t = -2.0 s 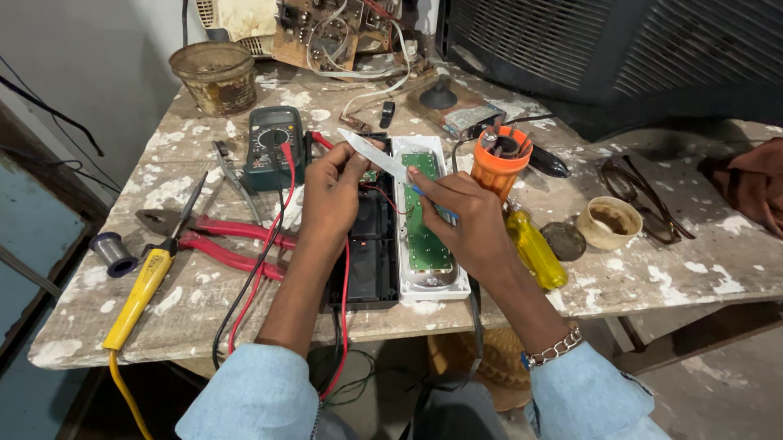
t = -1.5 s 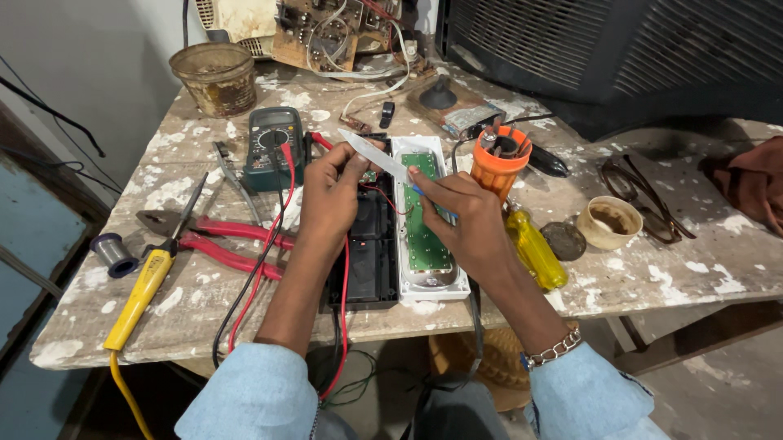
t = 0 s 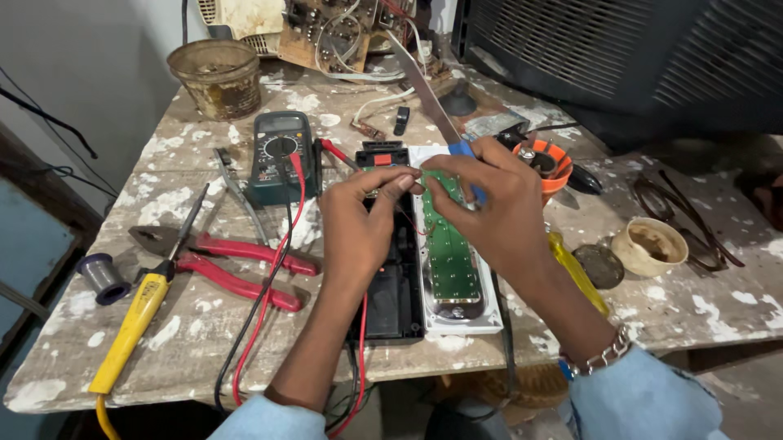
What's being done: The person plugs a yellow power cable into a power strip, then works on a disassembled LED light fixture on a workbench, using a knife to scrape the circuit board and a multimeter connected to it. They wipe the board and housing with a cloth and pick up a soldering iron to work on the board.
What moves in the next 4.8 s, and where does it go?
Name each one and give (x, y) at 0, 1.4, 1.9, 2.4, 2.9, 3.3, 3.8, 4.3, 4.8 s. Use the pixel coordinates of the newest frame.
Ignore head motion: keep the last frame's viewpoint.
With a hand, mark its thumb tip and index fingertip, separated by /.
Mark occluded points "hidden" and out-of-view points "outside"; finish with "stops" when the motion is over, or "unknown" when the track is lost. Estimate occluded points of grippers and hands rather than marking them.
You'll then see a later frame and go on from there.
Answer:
blue-handled knife: (443, 122) (428, 129) (427, 128) (414, 147) (422, 135) (423, 132) (427, 125) (424, 127) (433, 131)
left hand: (404, 180)/(410, 172) (418, 187)/(418, 182) (414, 186)/(413, 179) (409, 187)/(410, 182) (416, 194)/(410, 185) (411, 189)/(410, 182) (414, 193)/(412, 182) stops
right hand: (435, 187)/(430, 163) (430, 193)/(429, 166) (427, 187)/(431, 171) (422, 195)/(423, 174) (420, 198)/(421, 170) (422, 191)/(425, 166) (421, 194)/(424, 169) (418, 203)/(426, 170) (427, 191)/(441, 176)

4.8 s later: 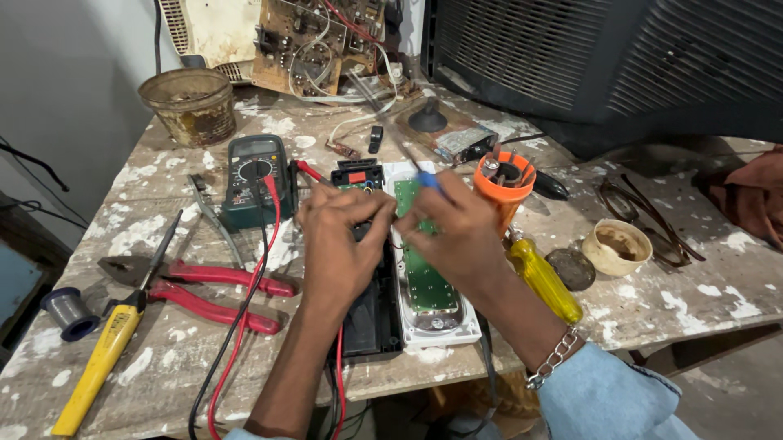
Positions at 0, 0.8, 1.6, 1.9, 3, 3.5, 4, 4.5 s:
blue-handled knife: (405, 150) (405, 144) (408, 139) (409, 136) (378, 188) stops
left hand: (396, 210)/(392, 202) (389, 209)/(388, 198) (398, 210)/(397, 200) (400, 209)/(399, 200) (366, 193)/(371, 175) (368, 194)/(377, 189) (365, 195)/(372, 192) (363, 195)/(370, 189)
right hand: (403, 209)/(416, 193) (402, 207)/(404, 192) (405, 210)/(406, 186) (408, 207)/(410, 182) (394, 206)/(408, 198) (394, 206)/(411, 200) (389, 208)/(404, 200) (387, 209)/(403, 196)

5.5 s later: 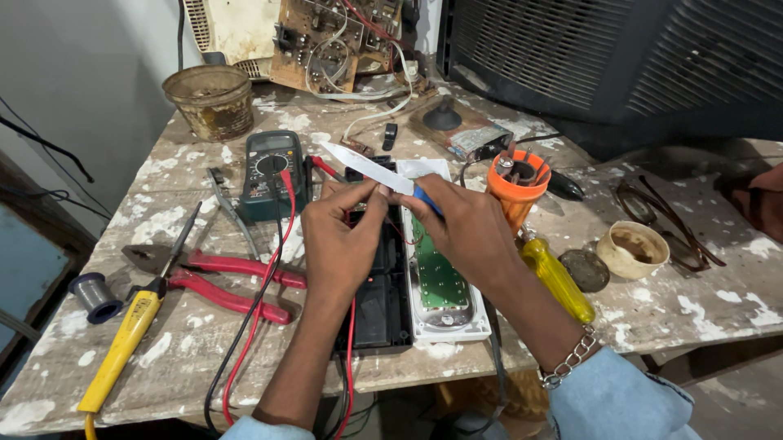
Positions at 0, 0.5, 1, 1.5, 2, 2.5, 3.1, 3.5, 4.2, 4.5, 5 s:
blue-handled knife: (396, 182) (403, 166) (389, 192) (390, 189) (396, 180) (411, 172) (403, 197) (394, 202) (398, 201) (400, 209) (401, 209)
left hand: (382, 191)/(383, 177) (379, 182)/(389, 176) (379, 193)/(381, 179) (379, 197)/(379, 182) (386, 198)/(384, 183) (389, 193)/(387, 180) (396, 208)/(401, 190) (388, 208)/(401, 195) (385, 201)/(398, 191) (388, 206)/(399, 194) (398, 209)/(403, 188)
right hand: (405, 201)/(420, 187) (420, 189)/(428, 185) (401, 210)/(412, 199) (400, 207)/(413, 197) (406, 201)/(421, 192) (413, 199)/(430, 171) (420, 212)/(419, 181) (417, 217)/(420, 182) (420, 217)/(418, 181) (418, 216)/(419, 184) (413, 216)/(423, 182)

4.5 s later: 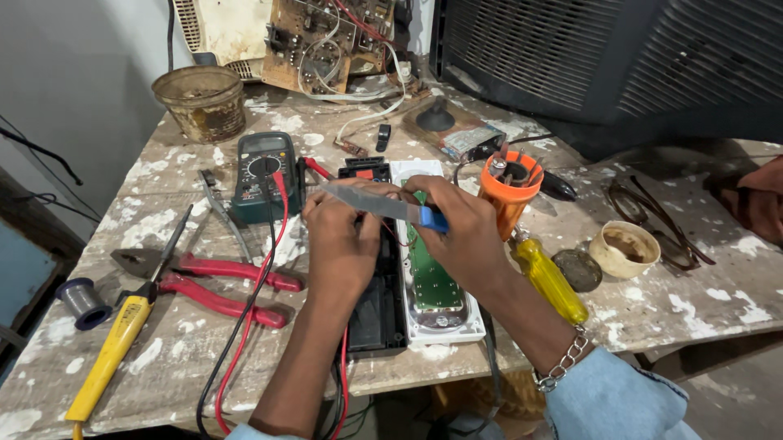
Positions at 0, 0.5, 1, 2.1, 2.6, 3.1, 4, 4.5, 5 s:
blue-handled knife: (394, 209) (395, 209) (392, 209) (437, 175) (429, 188) (415, 187) (420, 207) (382, 230) (481, 247)
left hand: (382, 206)/(393, 194) (392, 209)/(396, 188) (386, 212)/(396, 195) (396, 204)/(393, 192) (402, 211)/(396, 199) (397, 211)/(395, 200) (397, 212)/(401, 202) (388, 219)/(391, 197) (394, 208)/(391, 187)
right hand: (412, 216)/(412, 183) (407, 215)/(417, 182) (408, 217)/(418, 187) (408, 204)/(408, 195) (408, 207)/(413, 199) (404, 197)/(417, 196) (426, 192)/(442, 188) (388, 231)/(397, 208) (478, 262)/(483, 238)

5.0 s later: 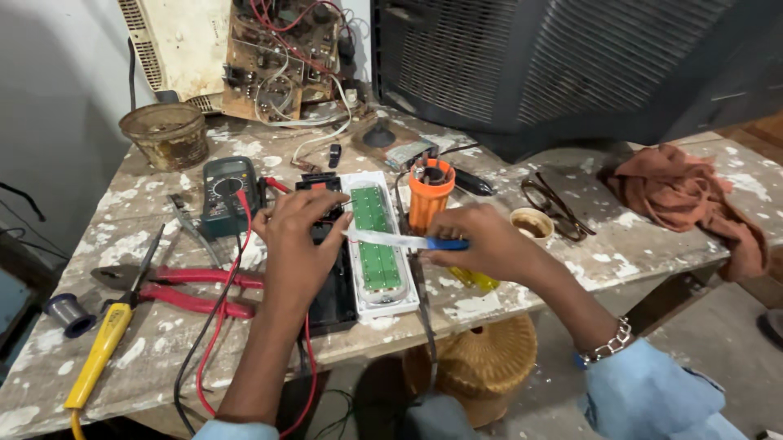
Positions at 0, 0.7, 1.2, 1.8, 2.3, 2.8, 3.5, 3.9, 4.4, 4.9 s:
blue-handled knife: (410, 242) (503, 225) (476, 235) (479, 231) (489, 242) stops
orange cloth: (679, 196) (679, 196) (679, 196) (679, 196) (679, 196) (628, 188) (759, 152) (689, 113) (705, 139) (636, 167)
left hand: (348, 221)/(344, 202) (467, 293)/(452, 265) (460, 293)/(452, 263) (450, 271)/(451, 241) (577, 281)/(578, 246) (574, 282)/(586, 268) (731, 253)/(648, 165) (754, 106)/(746, 122) outside (551, 64)/(567, 114)
right hand: (426, 262)/(430, 241) (496, 245)/(502, 222) (479, 260)/(468, 246) (478, 262)/(470, 246) (628, 217)/(630, 205) (644, 165)/(659, 133) outside (771, 108)/(749, 105) outside (771, 22)/outside

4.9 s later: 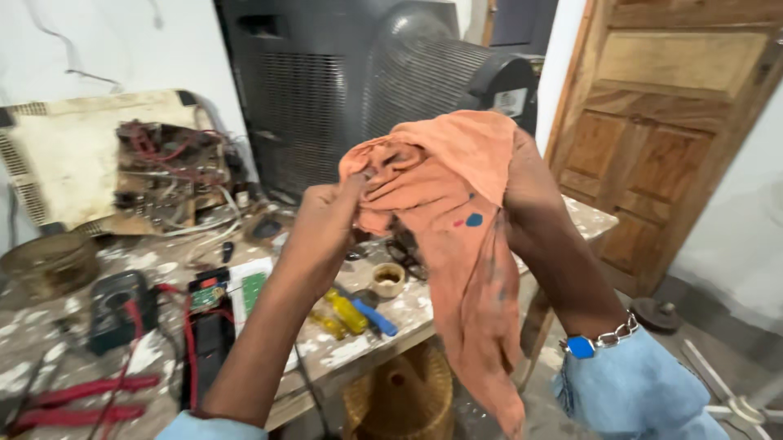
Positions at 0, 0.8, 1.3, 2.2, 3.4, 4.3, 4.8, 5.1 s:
orange cloth: (455, 226) (325, 295) (306, 364) (356, 381) (351, 391) (347, 406) (345, 412) (342, 405)
left hand: (362, 170)/(387, 201) (341, 371)/(298, 302) (301, 337)/(294, 329) (310, 407)/(289, 386) (303, 402)/(271, 370) (291, 404)/(230, 371) (273, 417)/(225, 382) (273, 424)/(233, 385)
right hand: (472, 134)/(458, 122) (340, 260)/(331, 236) (329, 341)/(324, 320) (320, 353)/(302, 349) (299, 372)/(291, 363) (241, 351)/(230, 345) (267, 374)/(264, 361) (254, 375)/(251, 366)

